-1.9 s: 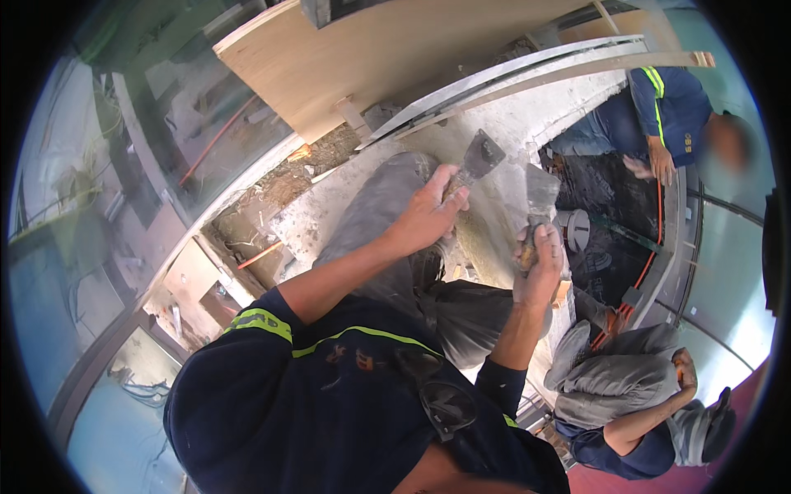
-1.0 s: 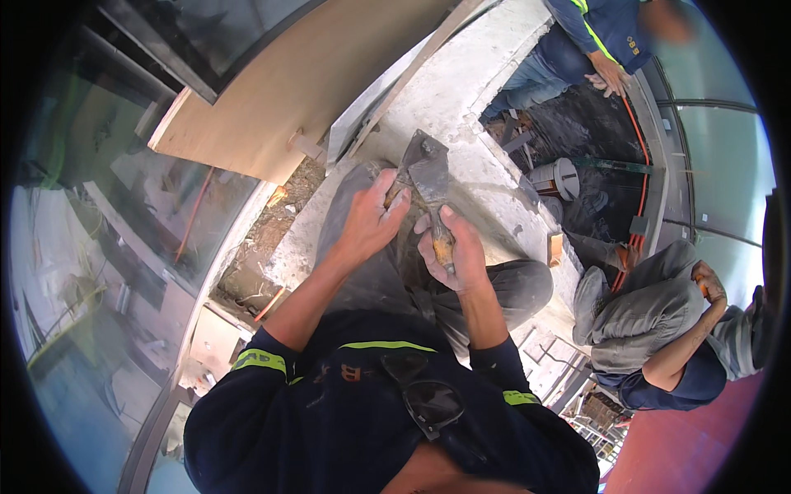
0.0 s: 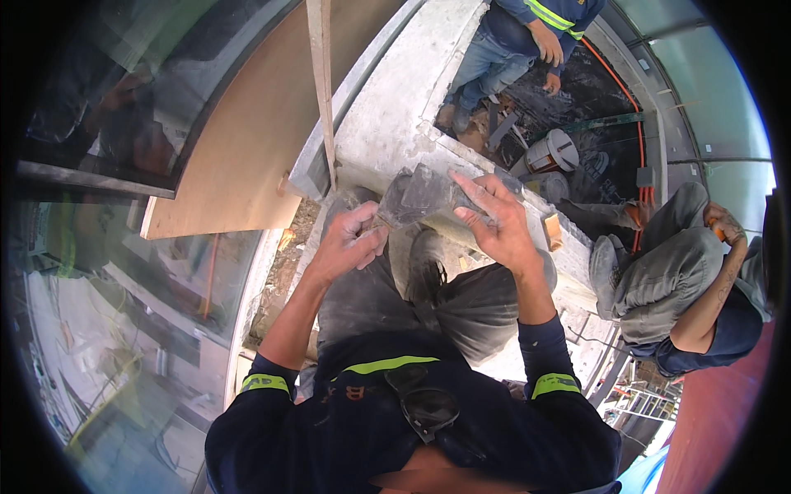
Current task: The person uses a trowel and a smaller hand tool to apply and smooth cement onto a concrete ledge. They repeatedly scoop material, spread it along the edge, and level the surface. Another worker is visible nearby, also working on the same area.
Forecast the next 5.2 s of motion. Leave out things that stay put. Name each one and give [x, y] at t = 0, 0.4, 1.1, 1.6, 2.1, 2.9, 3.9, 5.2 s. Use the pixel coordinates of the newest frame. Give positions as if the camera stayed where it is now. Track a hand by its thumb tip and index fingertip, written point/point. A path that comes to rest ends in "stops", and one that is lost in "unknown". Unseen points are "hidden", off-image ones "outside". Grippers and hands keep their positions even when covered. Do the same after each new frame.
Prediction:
putty knife with wide dark blade: [391, 207] [378, 222] [379, 205] [427, 218] [421, 220] [424, 222] [309, 262] [312, 211]
putty knife with yellow handle: [452, 198] [473, 170] [411, 225] [467, 186] [461, 188] [450, 189] [473, 127] [465, 126]
left hand: [385, 230]/[391, 226] [377, 243]/[383, 234] [383, 233]/[376, 213] [422, 245]/[420, 237] [420, 246]/[411, 239] [423, 248]/[413, 241] [298, 253]/[310, 248] [306, 203]/[315, 201]
right hand: [457, 212]/[453, 176] [478, 185]/[479, 152] [422, 229]/[408, 230] [488, 195]/[455, 186] [482, 197]/[457, 198] [468, 197]/[446, 196] [459, 122]/[452, 133] [450, 126]/[449, 137]

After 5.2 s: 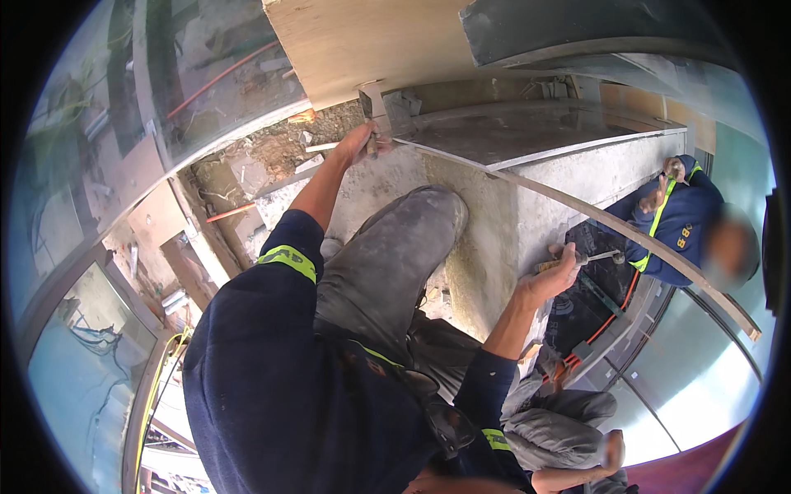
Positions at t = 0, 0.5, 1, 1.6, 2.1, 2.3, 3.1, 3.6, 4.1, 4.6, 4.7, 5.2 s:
putty knife with wide dark blade: [372, 136] [304, 156] [290, 167] [289, 165] [282, 160] [280, 156] [276, 150] [273, 146] [273, 147] [297, 139] [306, 138] [308, 145]
putty knife with yellow handle: [581, 261] [579, 260] [577, 261] [578, 256] [576, 252] [579, 251] [564, 250] [564, 252] [572, 247] [599, 218] [608, 208] [612, 164]
left hand: [376, 125]/[383, 130] [313, 176]/[295, 165] [318, 197]/[279, 179] [315, 197]/[275, 174] [306, 191]/[266, 168] [305, 189]/[264, 168] [299, 184]/[259, 161] [293, 177]/[259, 159] [288, 179]/[260, 160] [311, 169]/[285, 152] [320, 168]/[293, 152] [320, 170]/[293, 150]
right hand: [573, 247]/[563, 251] [571, 246]/[560, 251] [571, 245]/[560, 250] [566, 241]/[557, 245] [561, 239]/[555, 235] [561, 239]/[555, 234] [557, 239]/[556, 234] [560, 243]/[564, 237] [559, 238]/[555, 233] [595, 230]/[583, 218] [601, 221]/[596, 209] [607, 177]/[614, 165]

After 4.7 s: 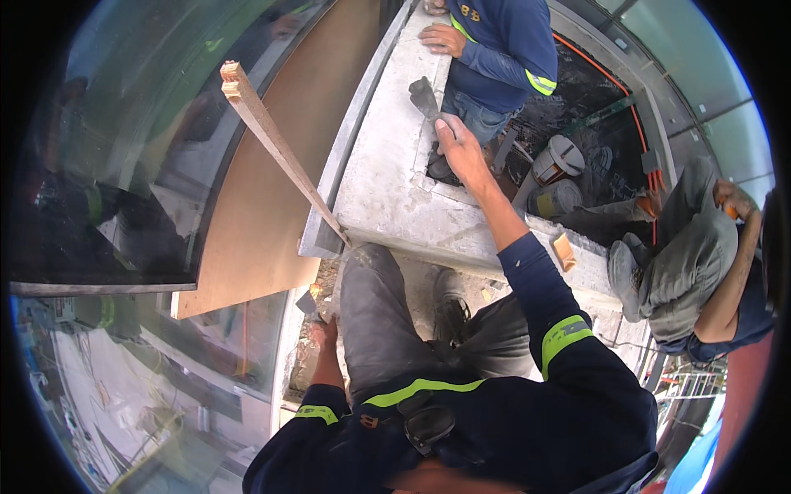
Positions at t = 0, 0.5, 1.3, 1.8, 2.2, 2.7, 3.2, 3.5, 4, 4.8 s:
putty knife with wide dark blade: [310, 309] [318, 310] [320, 309] [321, 309] [324, 306] [320, 303] [367, 282] [402, 258] [397, 203] [397, 192]
putty knife with yellow handle: [433, 111] [400, 89] [397, 84] [396, 83] [411, 84] [399, 96] [425, 233] [456, 220] [445, 217] [399, 95]
left hand: [336, 314]/[316, 323] [341, 314]/[316, 321] [343, 314]/[321, 320] [345, 312]/[322, 321] [347, 312]/[323, 319] [337, 310]/[324, 319] [374, 301]/[362, 299] [409, 277]/[388, 277] [407, 222]/[390, 220] [404, 214]/[380, 206]
right hand: [439, 125]/[434, 123] [411, 98]/[402, 86] [413, 89]/[397, 84] [420, 86]/[401, 84] [422, 93]/[406, 91] [410, 101]/[406, 99] [440, 251]/[428, 229] [479, 240]/[462, 224] [451, 232]/[456, 215] [407, 94]/[412, 94]

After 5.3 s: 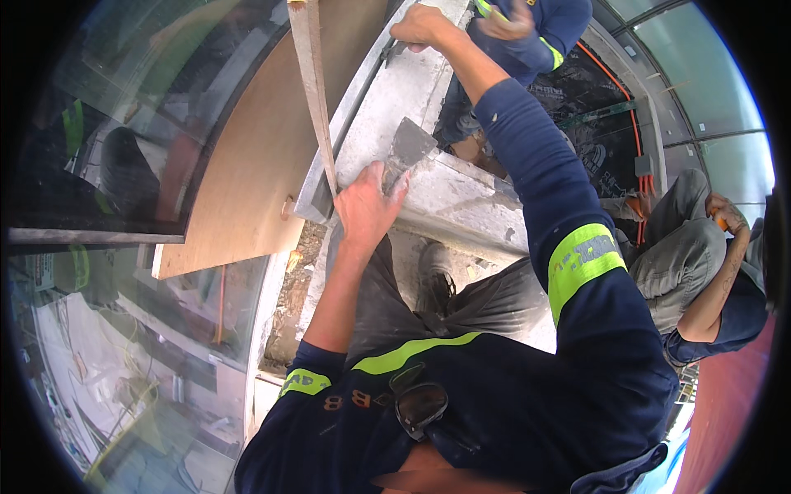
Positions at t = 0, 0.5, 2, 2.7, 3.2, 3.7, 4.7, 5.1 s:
putty knife with wide dark blade: [402, 157] [401, 158] [394, 178] stops
putty knife with yellow handle: [398, 46] [377, 45] [383, 34] [391, 16] [427, 61] [407, 46] stops
left hand: [406, 179]/[381, 169] [405, 179]/[381, 171] [397, 197]/[374, 191] [395, 196]/[371, 198] [395, 196]/[373, 194] stops
right hand: [394, 30]/[406, 33] [353, 32]/[363, 31] [366, 13]/[378, 28] outside/[394, 10] [432, 63]/[426, 57] [429, 54]/[409, 43] [429, 39]/[402, 41] [433, 42]/[406, 40]

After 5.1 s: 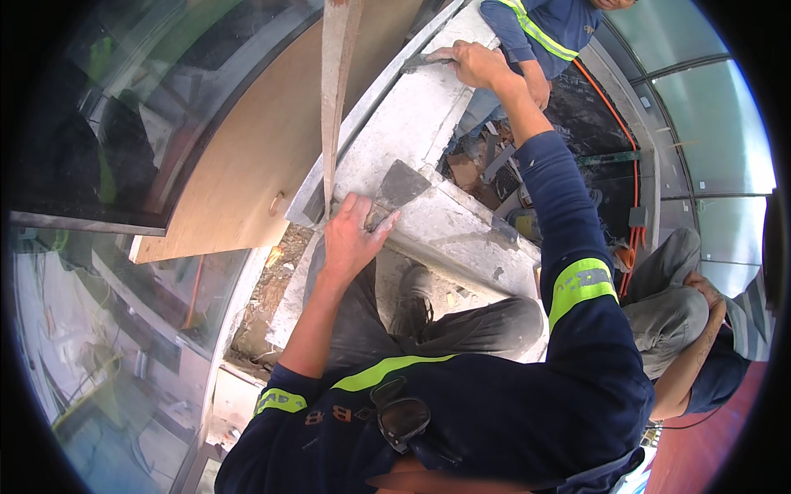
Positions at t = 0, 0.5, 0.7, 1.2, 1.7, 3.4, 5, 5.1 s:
putty knife with wide dark blade: [393, 196] [393, 198] [391, 197] [393, 196] [392, 196] [391, 200] [438, 232] [444, 235]
putty knife with yellow handle: [428, 59] [426, 65] [424, 63] [440, 54] [434, 58] [431, 62] [494, 226] [503, 231]
left hand: [395, 217]/[372, 207] [394, 217]/[371, 208] [394, 218]/[372, 209] [393, 216]/[373, 205] [393, 215]/[371, 205] [392, 220]/[371, 209] [446, 255]/[433, 253] [451, 257]/[437, 260]
right hand: [457, 64]/[431, 56] [449, 71]/[427, 62] [451, 66]/[425, 60] [470, 62]/[441, 52] [457, 62]/[435, 56] [456, 69]/[432, 59] [488, 250]/[499, 215] [496, 255]/[503, 219]

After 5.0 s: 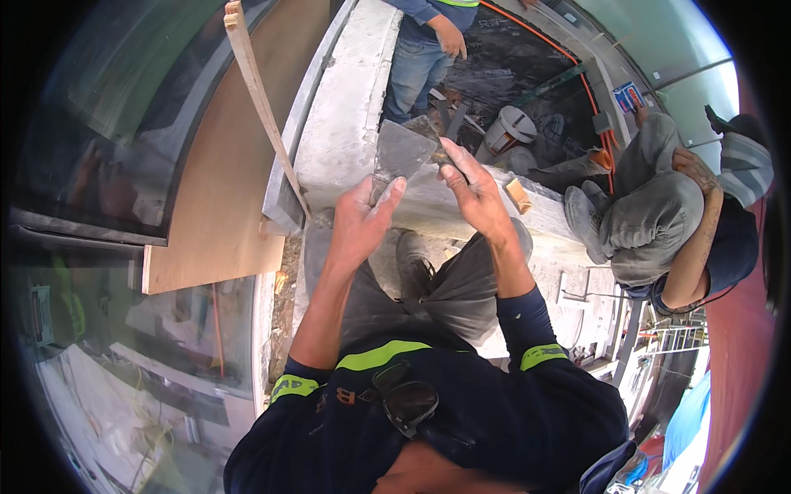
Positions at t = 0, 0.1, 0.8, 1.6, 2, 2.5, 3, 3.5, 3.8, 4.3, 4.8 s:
putty knife with wide dark blade: [389, 169] [395, 169] [365, 132] [364, 151] [404, 191] [372, 184] [357, 153] [372, 157] [353, 140] stops
putty knife with yellow handle: [436, 148] [446, 149] [459, 162] [428, 166] [409, 144] [431, 156] [450, 143] [398, 95] [366, 57] [350, 54] [351, 53]
left hand: [401, 183]/[394, 191] [406, 183]/[399, 195] [379, 146]/[375, 156] [388, 176]/[374, 170] [405, 207]/[393, 188] [378, 197]/[376, 200] [363, 166]/[353, 179] [375, 173]/[359, 171] [359, 153]/[343, 160] stops
right hand: [440, 170]/[438, 139] [447, 170]/[442, 140] [463, 176]/[463, 154] [426, 174]/[417, 168] [421, 161]/[410, 155] [452, 173]/[430, 155] [460, 147]/[452, 136] [411, 103]/[404, 95] [370, 62]/[364, 50] [364, 60]/[347, 54] [370, 52]/[351, 51]

